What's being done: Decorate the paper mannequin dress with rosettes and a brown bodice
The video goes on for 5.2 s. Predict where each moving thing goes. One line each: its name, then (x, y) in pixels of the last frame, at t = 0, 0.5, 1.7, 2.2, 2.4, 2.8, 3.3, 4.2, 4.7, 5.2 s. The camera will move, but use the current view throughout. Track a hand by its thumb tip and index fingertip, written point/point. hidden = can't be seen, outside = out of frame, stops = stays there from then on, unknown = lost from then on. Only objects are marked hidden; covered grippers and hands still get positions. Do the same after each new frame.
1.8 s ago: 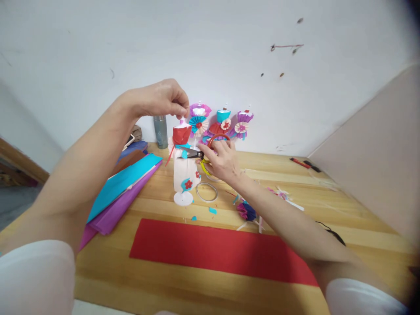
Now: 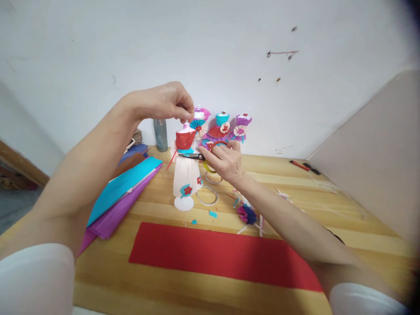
mini mannequin in red and cream paper dress: (185, 166) (183, 163) (176, 158) (179, 174) (182, 178) (184, 184) (184, 193) (179, 160) (185, 160) (185, 163)
scissors with red and yellow handles: (203, 157) (209, 171) (209, 232) (208, 233) (207, 233) (212, 234) (221, 231) (218, 219) (212, 231) (207, 227)
left hand: (189, 121)/(188, 125) (187, 120)/(185, 125) (178, 125)/(177, 128) (186, 132)/(182, 137) (185, 136)/(182, 140) (186, 141)/(182, 147) (189, 154)/(181, 158) (181, 116)/(179, 121) (191, 128)/(186, 132) unknown
right hand: (205, 154)/(197, 149) (207, 166)/(201, 162) (217, 235)/(206, 226) (215, 238)/(203, 227) (212, 238)/(203, 227) (222, 238)/(212, 228) (229, 237)/(222, 228) (218, 227)/(214, 215) (222, 241)/(212, 228) (216, 237)/(206, 222)

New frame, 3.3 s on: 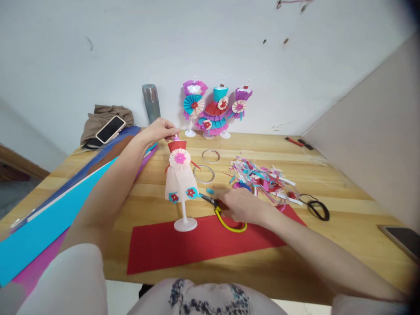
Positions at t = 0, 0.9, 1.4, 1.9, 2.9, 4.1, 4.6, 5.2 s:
mini mannequin in red and cream paper dress: (181, 174) (174, 140) (180, 140) (181, 143) (181, 148) (181, 151) (184, 138) (184, 137)
scissors with red and yellow handles: (217, 206) (214, 196) (209, 207) (205, 204) stops
left hand: (184, 133)/(176, 139) (173, 88)/(171, 95) (185, 103)/(180, 108) unknown
right hand: (225, 210)/(219, 203) (214, 202)/(211, 193) (219, 215)/(209, 204) (213, 211)/(204, 199) (185, 124)/(184, 117) (176, 118)/(178, 120) (180, 102)/(186, 111) (181, 103)/(182, 108)

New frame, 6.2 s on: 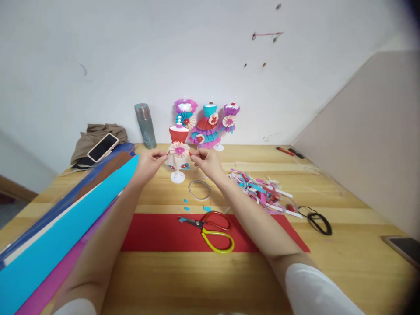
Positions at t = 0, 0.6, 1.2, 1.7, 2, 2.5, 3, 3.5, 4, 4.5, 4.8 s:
left hand: (168, 156)/(167, 158) (169, 158)/(167, 163) (169, 154)/(172, 149) unknown
right hand: (190, 156)/(191, 159) (189, 155)/(188, 157) (195, 154)/(187, 141) (200, 159)/(196, 159) (194, 168)/(191, 162) (192, 168)/(190, 164) (192, 168)/(191, 168) (191, 170)/(190, 170) (187, 181)/(186, 181) (186, 180)/(183, 178) (182, 197)/(180, 198)

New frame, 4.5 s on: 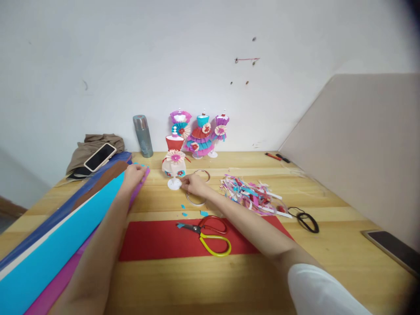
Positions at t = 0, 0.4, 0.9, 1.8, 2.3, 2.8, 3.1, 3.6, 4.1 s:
folded brown paper: (102, 181) (102, 181) (102, 181) (103, 171) (108, 120) (195, 195) (199, 188) (202, 186) (203, 180)
left hand: (146, 167)/(146, 173) (141, 177)/(138, 177) (141, 167)/(141, 172) (101, 170)/(100, 172) (87, 148)/(89, 148) (187, 178)/(181, 175) (198, 189)/(193, 190) (192, 184)/(187, 183) (190, 176)/(185, 166)
right hand: (183, 187)/(180, 185) (179, 203)/(177, 204) (184, 219)/(182, 224) (177, 224)/(177, 230) (157, 221)/(150, 187) (202, 174)/(192, 174) (206, 174)/(200, 170) (206, 187)/(202, 162) (217, 174)/(215, 158)

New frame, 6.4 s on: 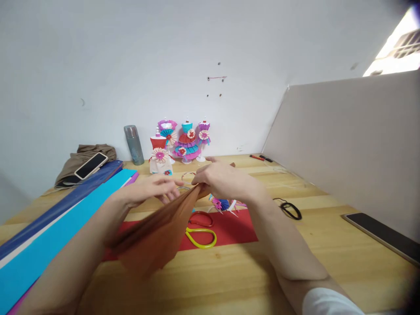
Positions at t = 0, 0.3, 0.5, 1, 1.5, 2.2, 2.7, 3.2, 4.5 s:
folded brown paper: (161, 227) (190, 225) (192, 211) (185, 187) (176, 177) (165, 167) (165, 164) (163, 164) (153, 162)
left hand: (178, 185)/(184, 187) (193, 202)/(201, 197) (189, 194)/(196, 185) (181, 177)/(188, 166) (168, 170)/(173, 161) (157, 162)/(156, 153) (151, 157)/(150, 148) (149, 157)/(148, 150) (150, 156)/(154, 145)
right hand: (208, 182)/(201, 191) (193, 176)/(178, 182) (195, 161)/(181, 137) (195, 172)/(197, 171) (203, 162)/(208, 161) (208, 158)/(211, 159) (204, 149)/(211, 151) (199, 156)/(204, 157) (189, 155)/(188, 164)

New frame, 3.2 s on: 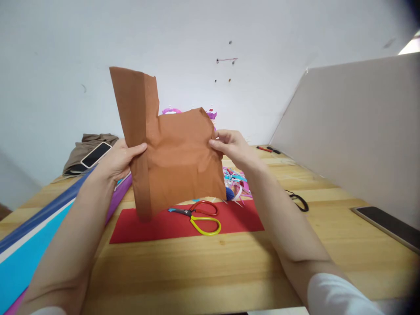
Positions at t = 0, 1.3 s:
folded brown paper: (167, 152) (157, 150)
right hand: (205, 144)/(210, 146) (195, 142)/(193, 153)

